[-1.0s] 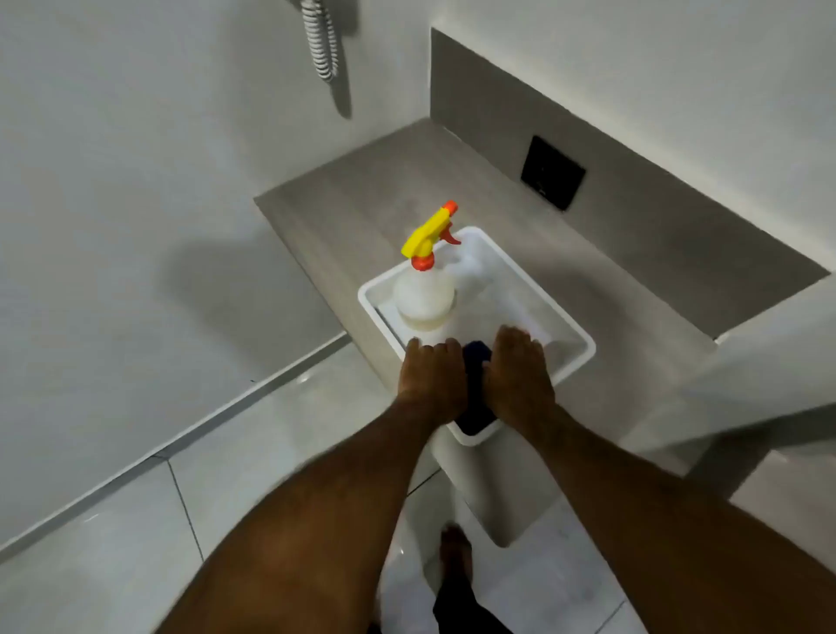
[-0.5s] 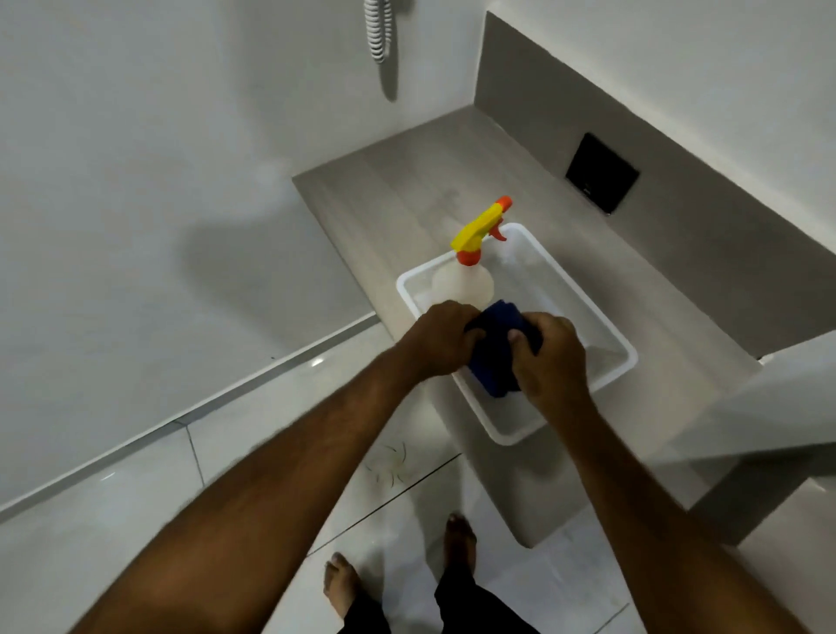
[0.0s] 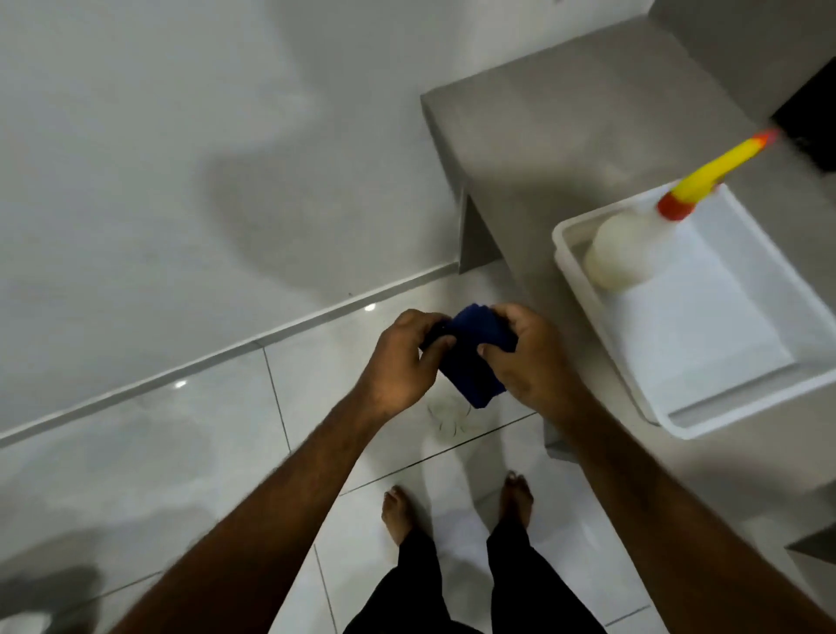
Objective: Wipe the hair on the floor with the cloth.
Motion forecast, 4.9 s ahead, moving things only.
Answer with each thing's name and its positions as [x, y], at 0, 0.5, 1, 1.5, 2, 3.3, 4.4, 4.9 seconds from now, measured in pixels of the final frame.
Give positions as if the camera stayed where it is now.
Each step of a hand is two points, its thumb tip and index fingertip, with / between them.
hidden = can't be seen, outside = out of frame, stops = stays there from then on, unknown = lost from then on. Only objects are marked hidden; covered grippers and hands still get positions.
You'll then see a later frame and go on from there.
blue cloth: [474, 353] [445, 431] [462, 424] [484, 412] [493, 405] [440, 412] [460, 449] [449, 440]
left hand: [447, 336]/[451, 321] [412, 456]/[402, 415] [414, 458]/[407, 409] [416, 457]/[406, 405] [417, 454]/[395, 407] stops
right hand: [480, 346]/[482, 312] [449, 431]/[448, 415] [461, 427]/[472, 406] [473, 425]/[477, 404] [478, 414]/[489, 396] [449, 424]/[433, 415] [460, 466]/[450, 447] [449, 459]/[434, 443]

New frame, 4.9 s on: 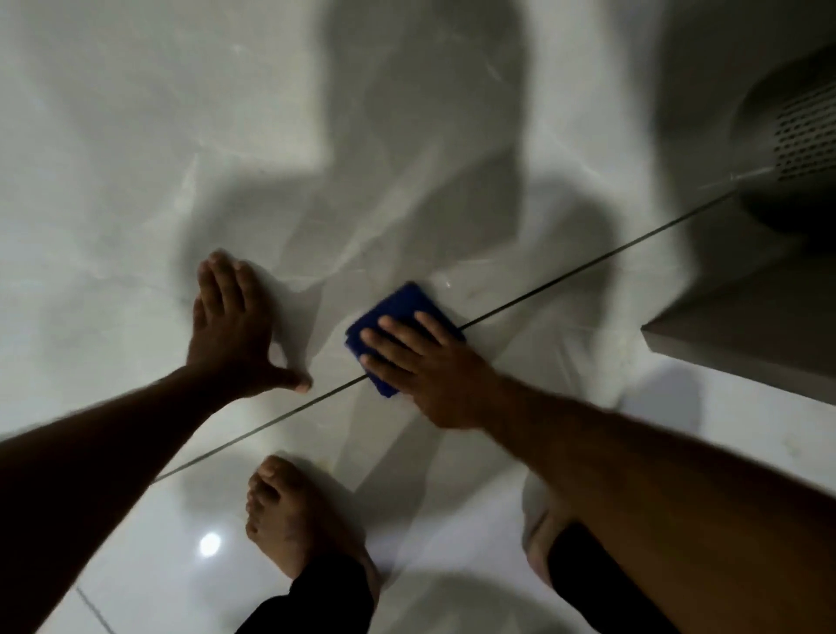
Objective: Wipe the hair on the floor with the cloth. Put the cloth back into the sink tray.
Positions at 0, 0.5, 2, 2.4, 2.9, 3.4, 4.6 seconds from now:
blue cloth: [402, 337] [299, 306] [388, 326] [352, 342] hidden hidden hidden
left hand: [316, 394]/[238, 262] [286, 396]/[190, 287] [348, 368]/[298, 312] [362, 362]/[304, 313] unknown
right hand: [407, 382]/[363, 350] [259, 364]/[252, 299] [347, 357]/[359, 311] [377, 336]/[386, 341] unknown

